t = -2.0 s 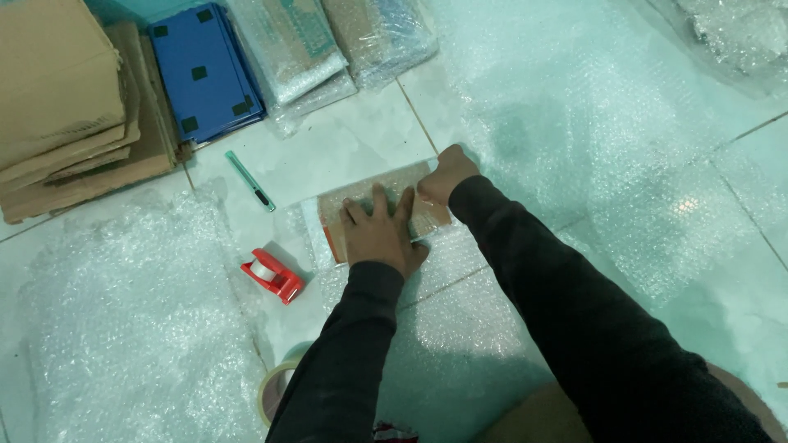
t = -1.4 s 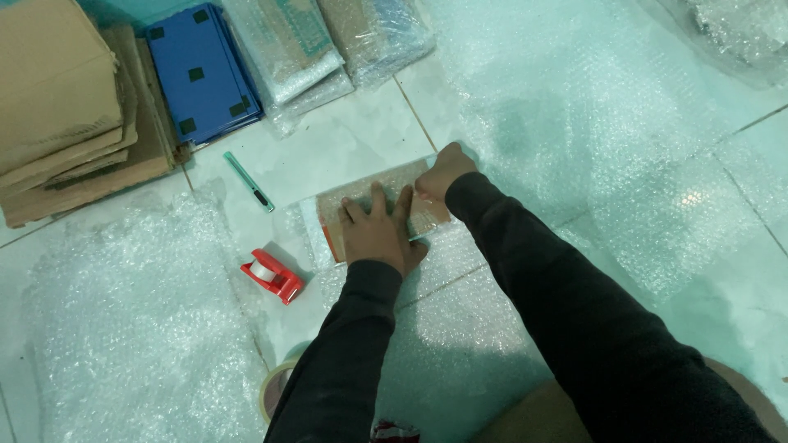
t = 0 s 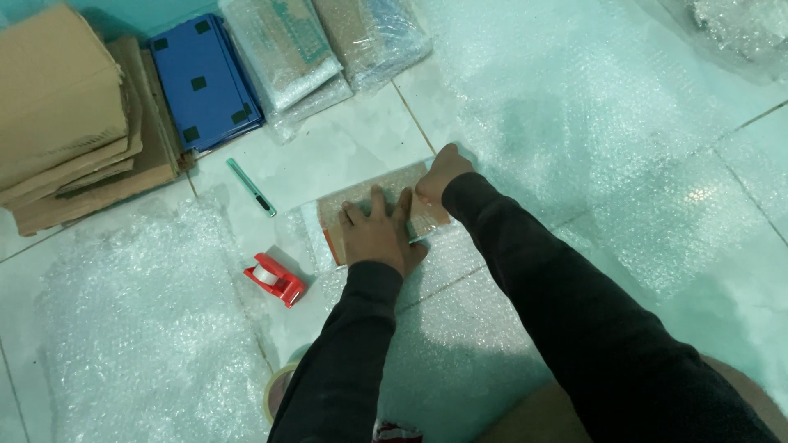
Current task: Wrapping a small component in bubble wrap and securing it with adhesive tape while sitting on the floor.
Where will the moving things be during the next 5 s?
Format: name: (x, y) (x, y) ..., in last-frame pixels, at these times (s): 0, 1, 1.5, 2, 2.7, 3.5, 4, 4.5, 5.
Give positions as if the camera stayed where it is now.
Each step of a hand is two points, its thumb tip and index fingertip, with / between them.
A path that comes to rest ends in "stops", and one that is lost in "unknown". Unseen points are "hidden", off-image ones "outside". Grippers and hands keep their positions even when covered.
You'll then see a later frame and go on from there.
bubble-wrapped blue component with cardboard: (377, 214) (378, 214) (380, 217) (369, 249) stops
red tape dispenser: (276, 279) (276, 279) (276, 279) (276, 279) (353, 358) (347, 351) (330, 366) (328, 372) (330, 376)
left hand: (417, 244)/(405, 189) (421, 244)/(407, 190) (413, 250)/(401, 193) (286, 419)/(240, 381) outside/(255, 403) (353, 417)/(307, 363) (340, 434)/(273, 356) (343, 440)/(276, 355) (344, 432)/(280, 352)
right hand: (421, 194)/(444, 167) (420, 194)/(448, 166) (439, 193)/(465, 163) (299, 320)/(321, 263) outside/(367, 409) (368, 397)/(366, 395) (362, 416)/(363, 415) (367, 411)/(367, 417) (372, 409)/(373, 414)

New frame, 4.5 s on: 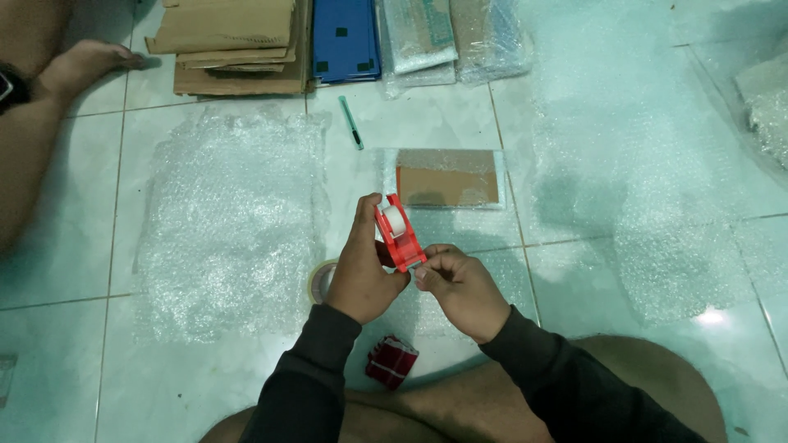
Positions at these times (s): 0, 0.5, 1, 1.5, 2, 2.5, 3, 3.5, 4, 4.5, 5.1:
red tape dispenser: (399, 234) (400, 235) (397, 230) (339, 216) (348, 218) stops
left hand: (403, 271)/(379, 196) (403, 270)/(379, 199) (427, 257)/(376, 199) (368, 236)/(328, 197) (409, 195)/(407, 145) (412, 197)/(409, 161) (407, 197)/(408, 162) (404, 193)/(408, 163) (409, 194)/(409, 162) (405, 196)/(406, 166) (424, 283)/(416, 244)
right hand: (418, 270)/(413, 280) (422, 270)/(418, 279) (424, 261)/(424, 270) (435, 258)/(433, 258) (437, 165)/(453, 155) (428, 165)/(444, 151) (425, 171)/(434, 168) (423, 169)/(429, 171) (433, 175)/(464, 158) (417, 159)/(441, 157) (437, 194)/(441, 143)

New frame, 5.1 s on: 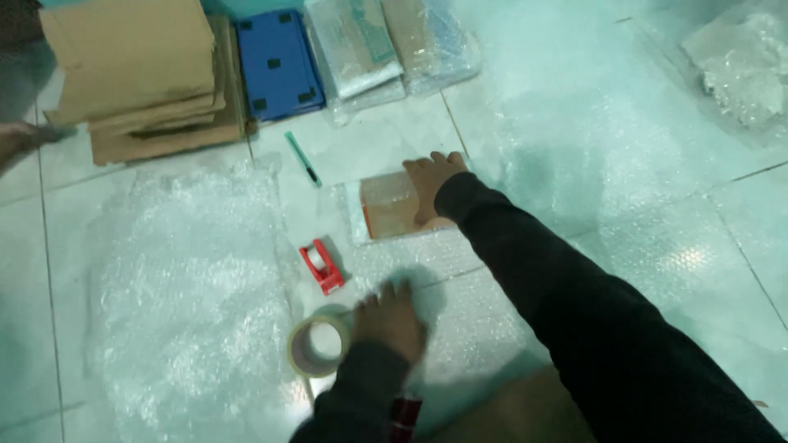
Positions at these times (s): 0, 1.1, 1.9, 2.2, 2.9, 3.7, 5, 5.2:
bubble-wrapped blue component with cardboard: (409, 203) (455, 304) (448, 298) (443, 299) (435, 298) (436, 296) (458, 364) (458, 373)
left hand: (419, 325)/(402, 283) (392, 374)/(376, 362) (446, 378)/(431, 346) (445, 384)/(430, 351) (447, 406)/(432, 360) (443, 388)/(434, 339) (414, 361)/(392, 309) (414, 354)/(393, 321)
right hand: (415, 223)/(408, 166) (452, 268)/(438, 262) (450, 315)/(438, 305) (454, 312)/(437, 307) (450, 306)/(433, 237) (447, 259)/(440, 235) (480, 333)/(447, 285) (481, 336)/(446, 292)

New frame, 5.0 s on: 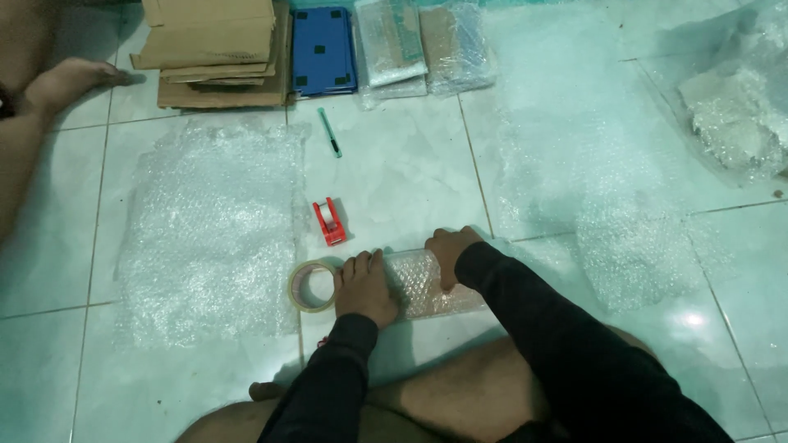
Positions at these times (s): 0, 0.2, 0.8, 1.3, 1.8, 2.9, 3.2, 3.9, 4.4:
bubble-wrapped blue component with cardboard: (421, 283) (418, 287) (426, 251) (419, 260) (437, 263) stops
red tape dispenser: (329, 221) (329, 221) (329, 221) (329, 221) (326, 220) (353, 206) (387, 254) (388, 239) (381, 239)
left hand: (387, 297)/(376, 254) (389, 291)/(375, 264) (378, 275)/(383, 267) (387, 295)/(386, 282) (329, 240)/(321, 233) (335, 257)/(291, 212) (410, 307)/(356, 229) (403, 268)/(363, 214) (391, 274)/(354, 213)
right hand: (448, 288)/(428, 248) (448, 289)/(426, 252) (435, 248)/(435, 249) (443, 295)/(433, 271) (354, 235)/(368, 224) (351, 227)/(377, 219) (398, 297)/(407, 272) (408, 258)/(400, 266) (400, 265)/(396, 271)

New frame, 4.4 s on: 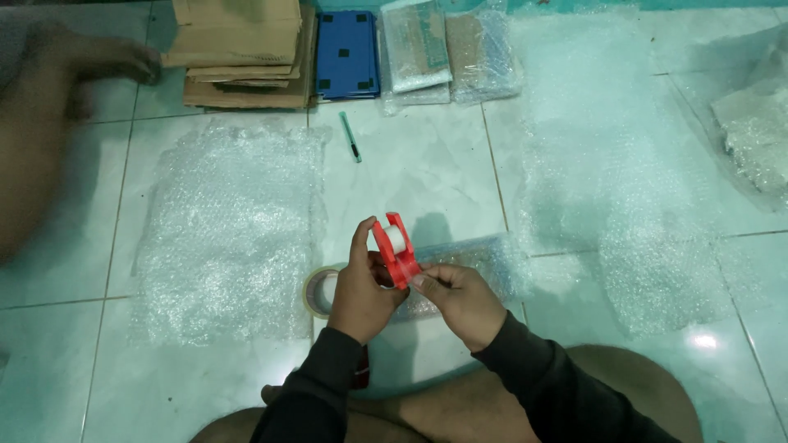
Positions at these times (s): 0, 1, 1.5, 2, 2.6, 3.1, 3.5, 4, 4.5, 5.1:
bubble-wrapped blue component with cardboard: (456, 273) (456, 273) (456, 273) (456, 273) (456, 273) (456, 273) (432, 272) (439, 273) (439, 278) (442, 280)
red tape dispenser: (396, 251) (390, 247) (387, 245) (384, 243) (380, 240) (399, 197) stops
left hand: (406, 288)/(370, 222) (408, 280)/(361, 222) (402, 257)/(363, 220) (403, 261)/(354, 222) (396, 254)/(346, 226) (407, 283)/(395, 261) (439, 304)/(431, 286) (432, 308)/(427, 284) (506, 308)/(514, 277) (497, 297)/(505, 266)
right hand: (415, 278)/(410, 283) (414, 275)/(407, 285) (409, 278)/(405, 286) (407, 272)/(407, 281) (411, 289)/(433, 219) (404, 216)/(413, 177) (465, 198)/(472, 197) (515, 212)/(517, 201) (518, 245)/(519, 241) (507, 248)/(506, 239)

